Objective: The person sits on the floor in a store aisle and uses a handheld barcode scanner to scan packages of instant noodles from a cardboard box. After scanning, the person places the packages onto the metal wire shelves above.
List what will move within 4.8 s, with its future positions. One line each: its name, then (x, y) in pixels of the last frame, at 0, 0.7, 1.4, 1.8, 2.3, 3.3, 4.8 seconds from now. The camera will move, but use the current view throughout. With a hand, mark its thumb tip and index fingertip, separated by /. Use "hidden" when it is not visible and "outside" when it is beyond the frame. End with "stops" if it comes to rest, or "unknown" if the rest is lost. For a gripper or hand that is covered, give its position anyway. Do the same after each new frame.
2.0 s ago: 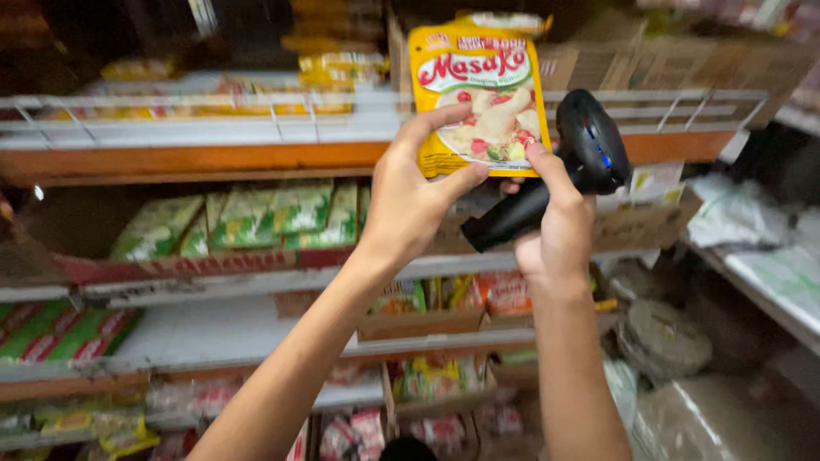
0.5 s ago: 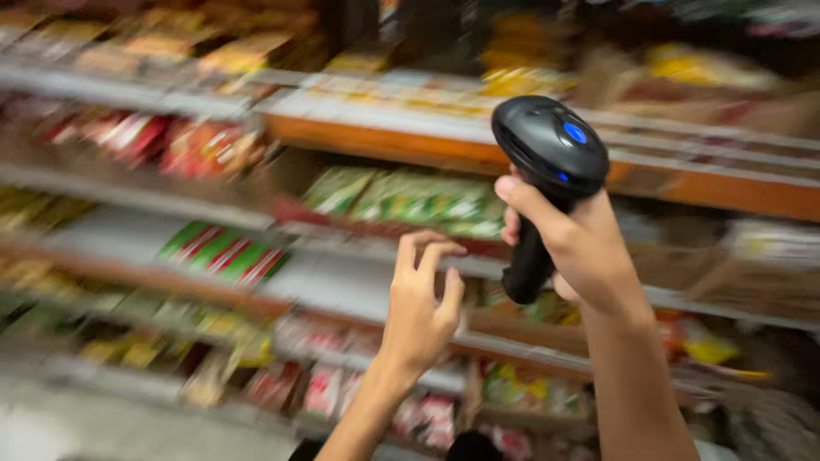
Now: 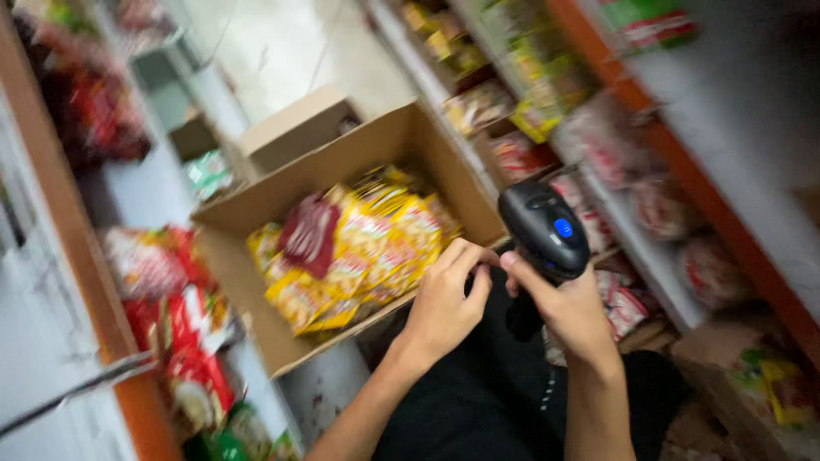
black handheld barcode scanner: (542, 237) (458, 238) (448, 240) (451, 242) (451, 242) (509, 254) (617, 335)
large yellow Masako pouch: hidden hidden hidden hidden hidden (435, 212) (601, 265)
red checked cloth: (309, 234) (306, 206) (335, 167) (388, 158) stops
left hand: (485, 268)/(493, 262) (337, 247)/(308, 206) (329, 192)/(319, 164) (366, 275)/(351, 274) (364, 271)/(366, 270) (436, 266)/(457, 237) (576, 290)/(596, 269)
right hand: (506, 259)/(514, 251) (432, 260)/(438, 254) (426, 265)/(429, 251) (429, 269)/(431, 253) (430, 266)/(434, 251) (495, 199)/(446, 195) (586, 341)/(590, 340)

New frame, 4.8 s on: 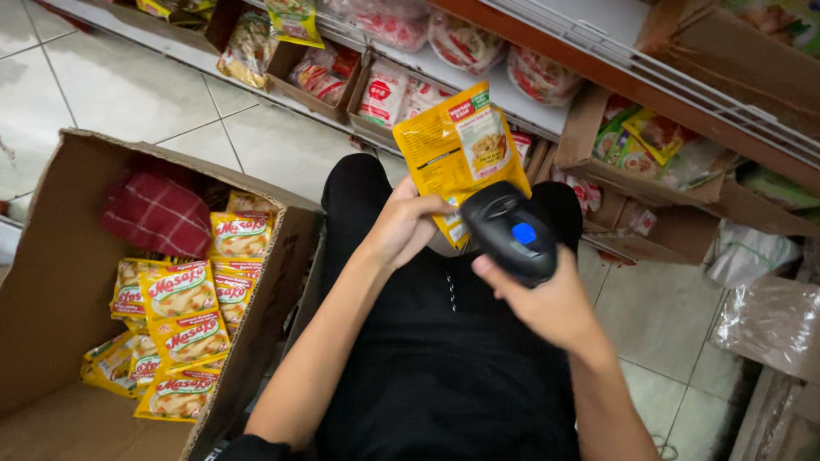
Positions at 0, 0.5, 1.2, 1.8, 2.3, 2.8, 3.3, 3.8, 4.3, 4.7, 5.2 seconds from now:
black handheld barcode scanner: (509, 234) (507, 277) (532, 268) (652, 214) outside hidden hidden hidden hidden hidden (385, 116)
large yellow Masako pouch: (459, 156) (458, 150) (462, 151) (603, 162) (812, 90) hidden hidden hidden hidden hidden hidden
left hand: (449, 205)/(459, 162) (441, 207)/(454, 145) (450, 214)/(468, 152) (552, 211)/(604, 137) (804, 151)/outside unknown
right hand: (478, 267)/(487, 256) (484, 303)/(494, 269) (496, 290)/(507, 277) (582, 213)/(602, 166) outside unknown

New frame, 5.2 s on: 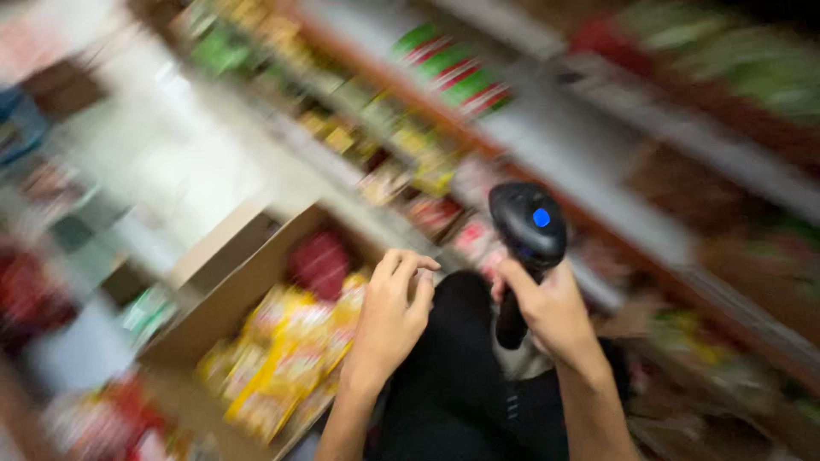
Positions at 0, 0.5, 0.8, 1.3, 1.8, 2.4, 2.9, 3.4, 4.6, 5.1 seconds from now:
black handheld barcode scanner: (527, 233) (387, 284) (378, 280) (378, 298) (346, 311) (365, 292) (368, 292) (362, 295) (337, 302) (343, 285)
strip of yellow Masako sachets: (292, 352) (292, 352) (292, 352) (333, 333) (304, 313) (313, 297) (321, 296) (315, 278) (288, 284) (295, 299)
left hand: (425, 277)/(429, 270) (352, 330)/(338, 318) (338, 324)/(320, 290) (347, 331)/(335, 321) (320, 282)/(323, 276) (348, 311)/(355, 262) (351, 314)/(338, 299) (386, 325)/(329, 290) (326, 305)/(316, 278) (310, 314)/(334, 307)
right hand: (495, 259)/(497, 257) (401, 314)/(406, 316) (401, 305)/(401, 300) (398, 322)/(397, 314) (377, 339)/(372, 322) (405, 305)/(388, 289) (407, 289)/(391, 276) (396, 284)/(375, 273) (362, 323)/(360, 293) (364, 300)/(378, 286)

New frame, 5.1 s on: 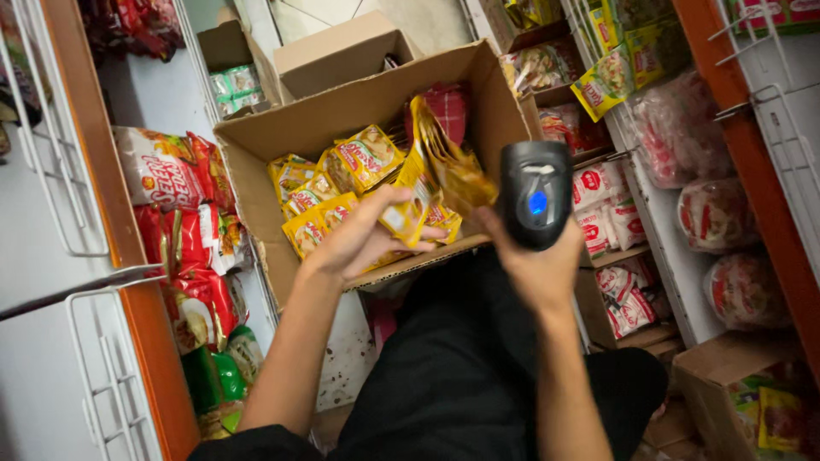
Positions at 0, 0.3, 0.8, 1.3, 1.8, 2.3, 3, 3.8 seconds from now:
black handheld barcode scanner: (534, 196) (562, 169) (450, 236) (530, 159) (408, 221) (425, 230) (425, 230) hidden
red checked cloth: (443, 114) (443, 114) (443, 114) (443, 114) (443, 114) (395, 64) hidden hidden
strip of yellow Masako sachets: (433, 177) (426, 181) (401, 116) (390, 164) (360, 178) (365, 167) (423, 169) hidden
left hand: (403, 194)/(427, 198) (361, 173)/(365, 171) (387, 32)/outside (376, 176)/(385, 168) (305, 194)/(323, 180) (339, 176)/(348, 164) (626, 226)/(612, 182) unknown
right hand: (482, 212)/(504, 204) (511, 197)/(532, 180) (417, 248)/(419, 244) (494, 204)/(508, 192) (444, 233)/(420, 211) (417, 170)/(421, 113) (646, 254)/(643, 206) outside

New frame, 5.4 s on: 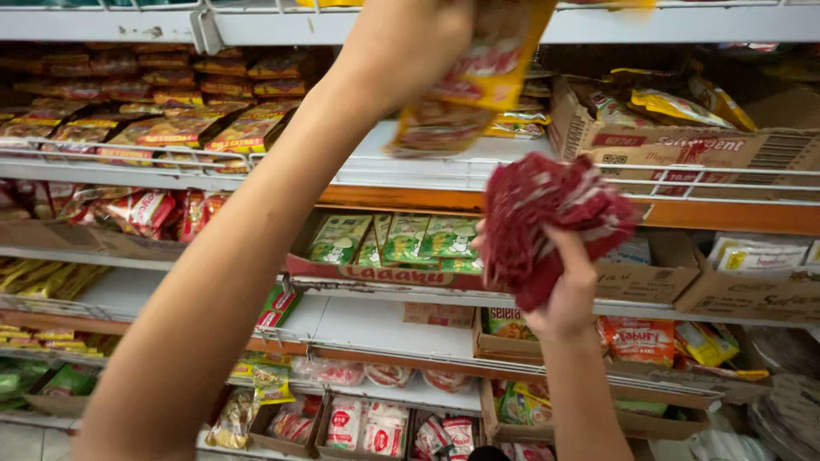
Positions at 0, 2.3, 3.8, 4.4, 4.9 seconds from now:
red checked cloth: (551, 224) (499, 154) (489, 143) (529, 153) (464, 166)
strip of yellow Masako sachets: (474, 77) (376, 202) (353, 194) (343, 175) (350, 189)
left hand: (463, 1)/(459, 6) (367, 219)/(343, 143) (350, 202)/(345, 175) (344, 179)/(333, 151) (348, 193)/(339, 167)
right hand: (550, 221)/(531, 189) (452, 114)/(467, 121) (471, 146)/(464, 132) (513, 154)/(504, 135) (458, 164)/(437, 154)

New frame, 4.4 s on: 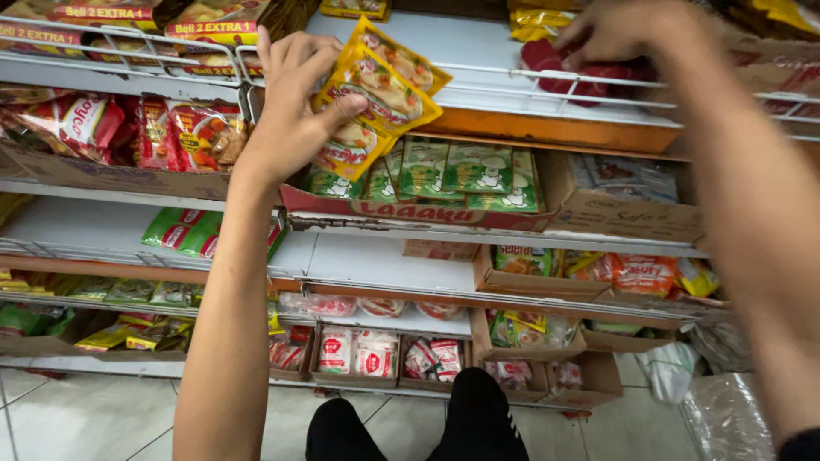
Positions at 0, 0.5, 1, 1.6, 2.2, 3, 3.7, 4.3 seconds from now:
red checked cloth: (579, 72) (505, 87) (590, 68) (393, 35) (508, 59) (524, 58) (360, 59) (502, 58)
strip of yellow Masako sachets: (372, 100) (379, 121) (382, 124) (386, 118) (374, 125) (383, 125) (387, 129) (384, 123)
left hand: (367, 105)/(348, 61) (371, 125)/(356, 86) (377, 124)/(363, 87) (380, 124)/(364, 86) (372, 125)/(355, 91) (381, 126)/(359, 93) (387, 131)/(368, 92) (385, 129)/(361, 96)
right hand: (565, 72)/(552, 45) (504, 85)/(473, 69) (576, 83)/(555, 43) (385, 61)/(364, 25) (495, 73)/(486, 50) (504, 59)/(514, 36) (367, 62)/(351, 45) (508, 54)/(495, 36)

